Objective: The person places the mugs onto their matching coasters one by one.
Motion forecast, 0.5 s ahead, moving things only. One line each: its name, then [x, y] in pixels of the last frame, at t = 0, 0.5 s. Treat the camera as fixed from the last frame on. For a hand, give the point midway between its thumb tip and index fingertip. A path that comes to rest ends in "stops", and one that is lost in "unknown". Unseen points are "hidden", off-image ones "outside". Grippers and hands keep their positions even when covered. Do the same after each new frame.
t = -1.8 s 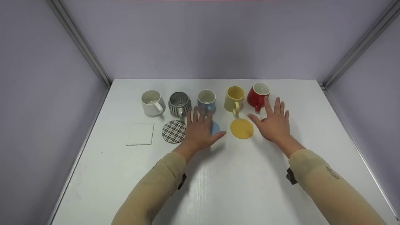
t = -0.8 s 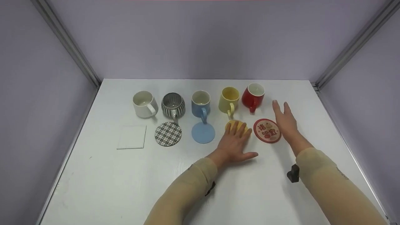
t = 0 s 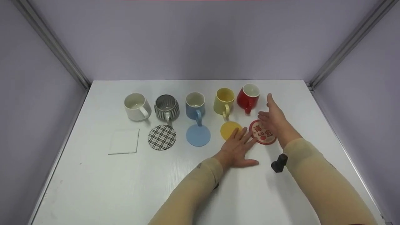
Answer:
right hand: [269, 99] [259, 102]

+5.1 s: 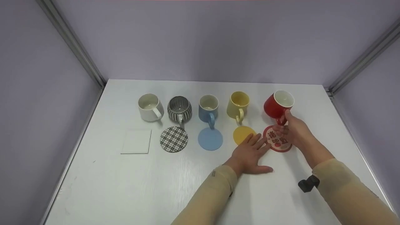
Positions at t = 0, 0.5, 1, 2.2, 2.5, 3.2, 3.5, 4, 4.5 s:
red mug: [279, 104] [285, 110] [288, 118] [286, 130] [285, 131] [284, 133] stops
right hand: [281, 114] [289, 120] [291, 128] [291, 140] [290, 141] [289, 143] stops

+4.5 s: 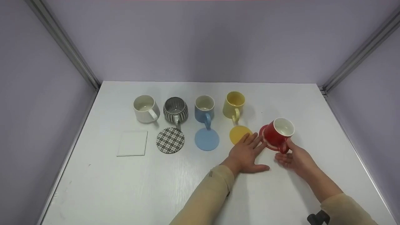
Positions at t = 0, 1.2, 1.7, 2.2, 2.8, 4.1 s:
left hand: [269, 154] [267, 153] [257, 155] [236, 157] unknown
right hand: [283, 143] [284, 142] [287, 142] [303, 130] [296, 105] [249, 107]

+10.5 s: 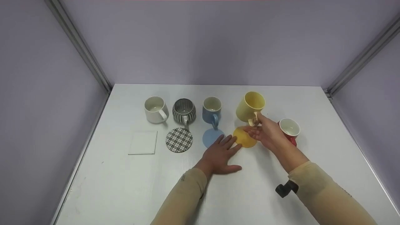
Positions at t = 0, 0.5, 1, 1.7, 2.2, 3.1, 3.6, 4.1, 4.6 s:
yellow mug: [251, 107] [253, 111] [254, 118] [252, 123] [252, 125] [251, 127] [250, 128] stops
right hand: [255, 118] [258, 122] [258, 128] [258, 133] [257, 135] [256, 138] [255, 138] [254, 140] [254, 142]

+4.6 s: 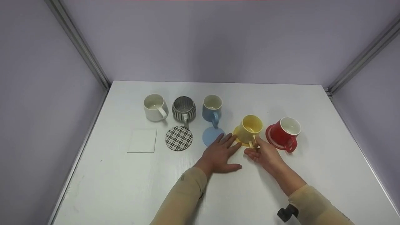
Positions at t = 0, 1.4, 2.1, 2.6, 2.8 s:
right hand: [254, 141] [253, 138] [256, 138] [262, 140] [249, 148]

